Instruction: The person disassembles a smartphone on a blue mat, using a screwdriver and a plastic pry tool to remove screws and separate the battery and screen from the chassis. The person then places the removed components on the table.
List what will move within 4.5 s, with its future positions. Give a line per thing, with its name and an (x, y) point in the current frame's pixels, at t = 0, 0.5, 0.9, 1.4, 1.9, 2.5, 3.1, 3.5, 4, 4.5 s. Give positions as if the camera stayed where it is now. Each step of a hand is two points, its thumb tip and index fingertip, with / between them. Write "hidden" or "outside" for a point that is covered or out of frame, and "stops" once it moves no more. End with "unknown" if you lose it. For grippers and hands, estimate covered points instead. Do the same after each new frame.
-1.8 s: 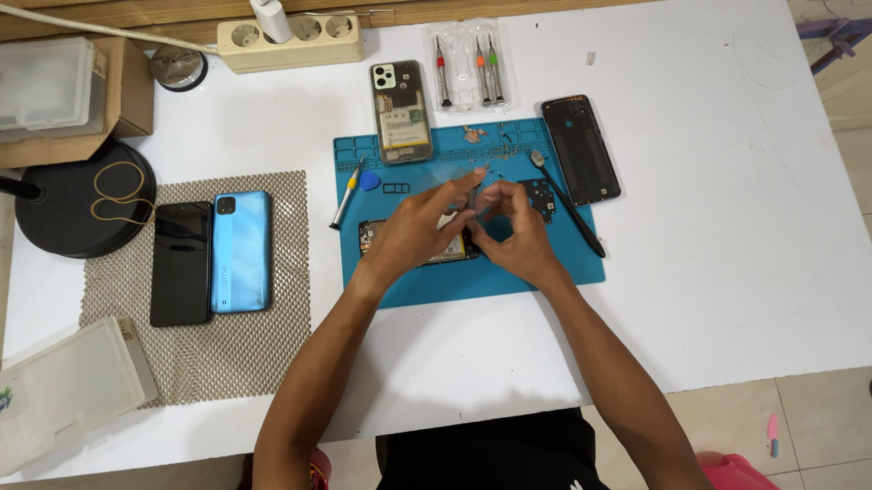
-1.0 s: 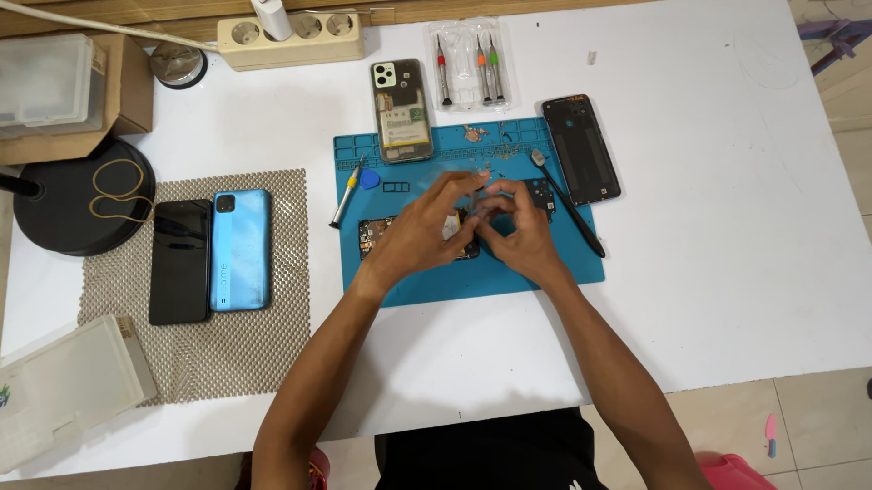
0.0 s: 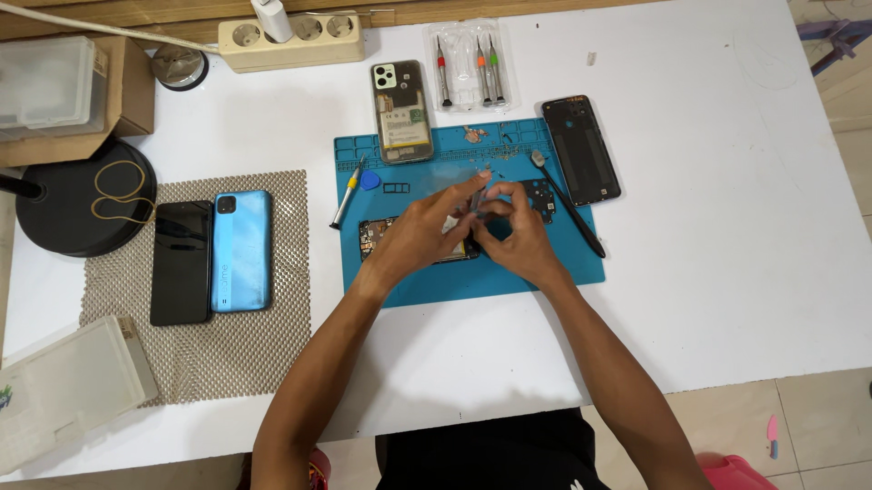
silver precision screwdriver: (478, 199) (470, 198) (458, 192) (479, 204) (474, 204) (467, 201) (472, 200) stops
left hand: (477, 224)/(485, 175) (476, 221)/(475, 169) (470, 212)/(450, 159) (477, 225)/(484, 184) (480, 220)/(481, 181) (476, 218)/(474, 180) (481, 222)/(479, 179) (491, 221)/(485, 173) (485, 222)/(483, 176) (482, 225)/(487, 180)
right hand: (473, 229)/(488, 195) (484, 219)/(495, 190) (499, 205)/(507, 184) (498, 211)/(506, 183) (476, 228)/(498, 203) (496, 218)/(502, 194) (513, 214)/(504, 205) (511, 217)/(503, 206) (513, 216)/(504, 206) (517, 206)/(510, 193)

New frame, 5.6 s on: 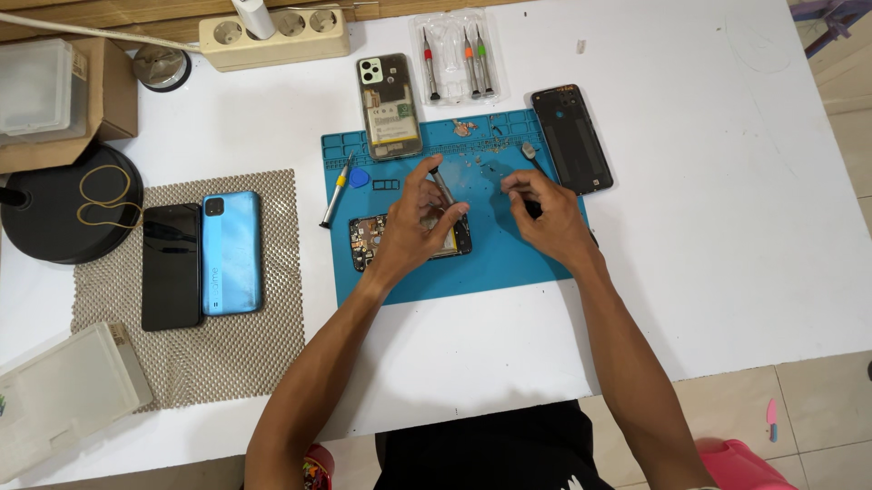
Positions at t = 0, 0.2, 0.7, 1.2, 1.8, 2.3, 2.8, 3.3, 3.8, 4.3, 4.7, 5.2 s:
silver precision screwdriver: (444, 189) (441, 186) (426, 179) (424, 177) (445, 188) (469, 207) (470, 208) (462, 206) (457, 206) (469, 210) stops
left hand: (464, 210)/(435, 154) (462, 207)/(427, 153) (449, 193)/(409, 147) (445, 192)/(405, 145) (463, 211)/(439, 157) (467, 233)/(473, 182) (476, 232)/(479, 181) (469, 225)/(468, 182) (473, 226)/(468, 176) (479, 227)/(475, 188) (482, 229)/(481, 188) (477, 226)/(475, 179)
right hand: (511, 195)/(506, 181) (479, 237)/(483, 210) (488, 213)/(485, 209) (503, 196)/(501, 178) (507, 197)/(503, 172) (500, 205)/(493, 179) (470, 235)/(479, 183) (465, 240)/(472, 192) (476, 244)/(481, 224) (465, 233)/(484, 200) (469, 234)/(485, 203) (473, 231)/(485, 204)

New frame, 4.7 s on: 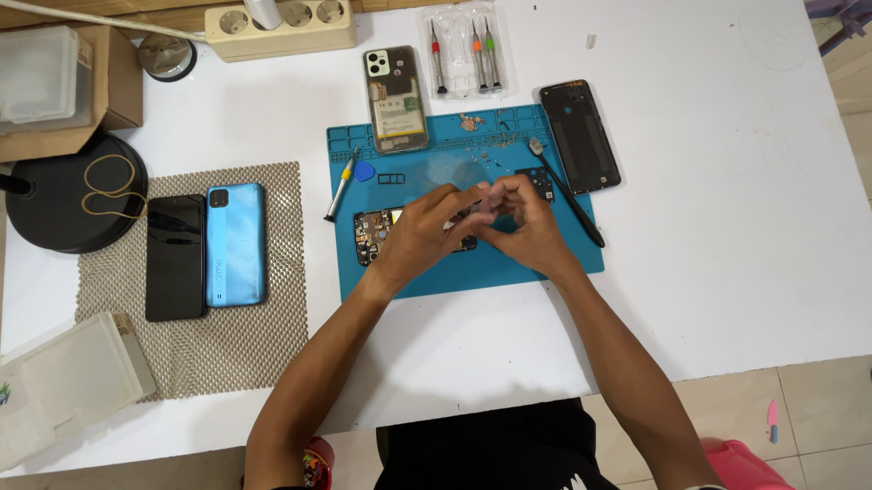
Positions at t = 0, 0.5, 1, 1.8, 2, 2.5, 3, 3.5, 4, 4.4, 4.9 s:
silver precision screwdriver: (477, 207) (471, 203) (469, 202) (472, 200) (459, 187) (443, 175) (462, 201) (478, 226) (468, 236) (462, 230) (460, 228)
left hand: (488, 225)/(488, 183) (483, 222)/(483, 173) (480, 225)/(476, 176) (472, 225)/(477, 171) (469, 211)/(456, 152) (457, 197)/(431, 133) (471, 229)/(470, 164) (473, 248)/(489, 204) (470, 253)/(475, 212) (472, 253)/(471, 204) (473, 239)/(468, 204)
right hand: (474, 229)/(491, 197) (478, 226)/(491, 199) (481, 234)/(488, 202) (481, 225)/(487, 202) (490, 225)/(484, 208) (485, 218)/(482, 212) (483, 238)/(478, 230) (479, 261)/(478, 248) (483, 257)/(482, 246) (497, 229)/(485, 209) (470, 248)/(473, 214)

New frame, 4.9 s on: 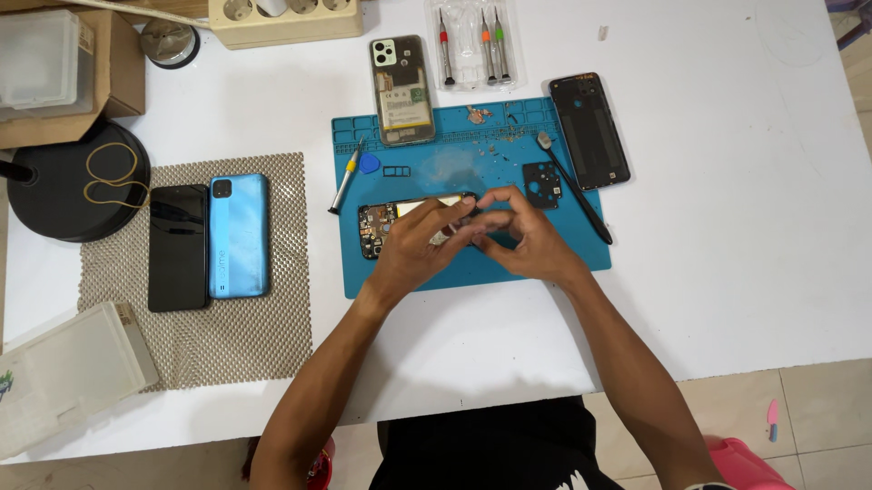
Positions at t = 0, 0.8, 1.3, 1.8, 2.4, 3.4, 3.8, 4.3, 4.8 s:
silver precision screwdriver: (466, 223) (467, 221) (468, 225) (467, 225) (467, 222) (391, 177) (377, 173) (400, 187) (402, 187)
opened smartphone chassis: (418, 225) (418, 225) (418, 225) (418, 225) (418, 225) (418, 225) (418, 225) (426, 227) (436, 234)
white and yellow phone battery: (429, 220) (429, 220) (429, 220) (429, 220) (429, 220) (429, 220) (429, 220) (437, 233) (453, 245)
left hand: (478, 234)/(474, 198) (472, 239)/(469, 195) (484, 240)/(475, 197) (482, 245)/(472, 203) (473, 239)/(467, 201) (408, 187)/(364, 146) (374, 168)/(350, 143) (396, 187)/(367, 172) (389, 184)/(370, 178)
right hand: (475, 244)/(479, 208) (476, 249)/(481, 212) (471, 248)/(483, 211) (471, 242)/(483, 210) (481, 236)/(486, 208) (503, 198)/(501, 184) (473, 223)/(474, 190) (448, 266)/(455, 189) (463, 284)/(465, 216)

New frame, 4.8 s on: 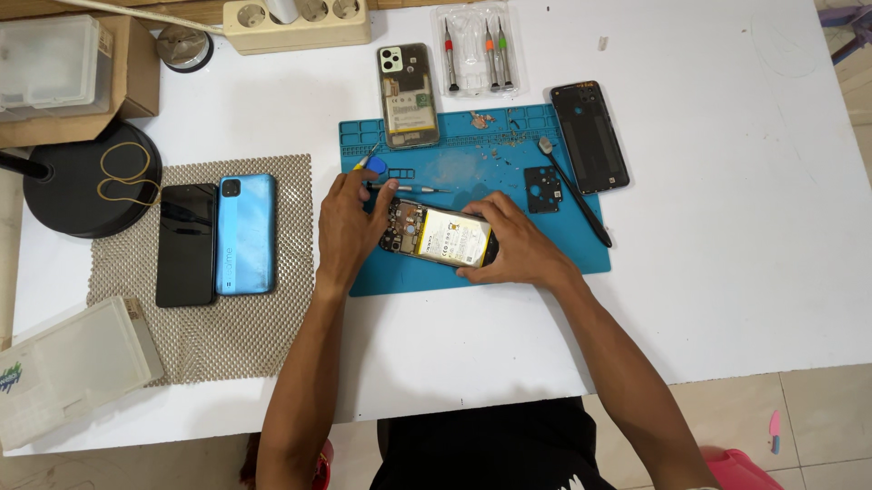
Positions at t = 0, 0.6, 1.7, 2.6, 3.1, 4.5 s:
silver precision screwdriver: (406, 188) (393, 177) (393, 177) (393, 177) (385, 193) hidden
opened smartphone chassis: (439, 234) (456, 191) (460, 215) (446, 216) (336, 195) (390, 194)
white and yellow phone battery: (454, 238) (466, 200) (463, 228) (446, 230) (346, 205) (397, 205)
blue plastic pry pick: (376, 165) (376, 165) (376, 165) (376, 165) hidden (436, 196)
left hand: (393, 184)/(374, 179) (456, 217)/(444, 179) (458, 230)/(455, 193) (440, 224)/(443, 190) (311, 188)/(320, 175) (412, 200)/(378, 168)
right hand: (465, 284)/(467, 217) (462, 230)/(490, 183) (473, 212)/(471, 184) (486, 201)/(491, 186) (388, 184)/(393, 177) (440, 198)/(444, 188)

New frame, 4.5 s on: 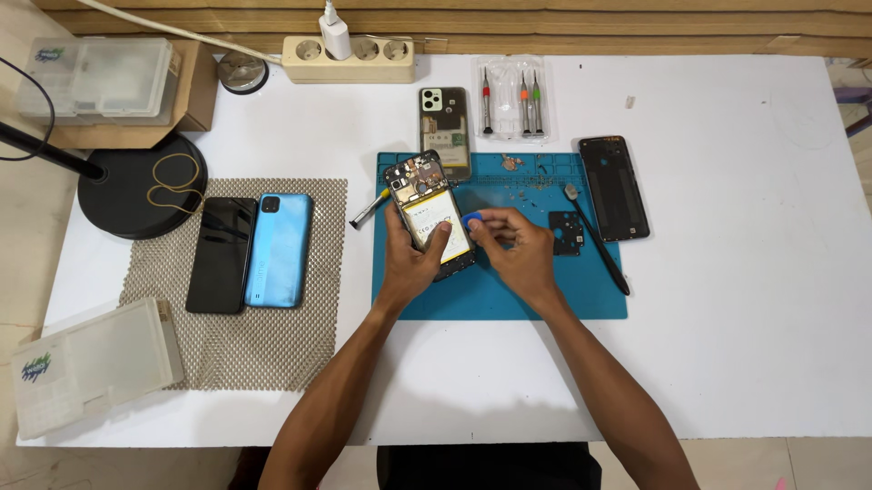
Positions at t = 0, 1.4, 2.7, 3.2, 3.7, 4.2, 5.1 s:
white and yellow phone battery: (436, 227) (449, 227) (433, 231) (431, 228) (435, 227) (453, 221) (690, 189)
blue plastic pry pick: (471, 222) (481, 225) (507, 210) (494, 210) stops
left hand: (446, 225)/(417, 193) (461, 230)/(434, 198) (463, 234)/(428, 195) (456, 230)/(426, 194) (454, 234)/(428, 194) (435, 210)/(429, 193) (432, 208)/(427, 187)
right hand: (473, 225)/(477, 216) (480, 228)/(481, 225) (512, 213)/(509, 206) (492, 210)/(500, 207) (449, 265)/(458, 221) (475, 231)/(473, 214) (719, 196)/(716, 192)

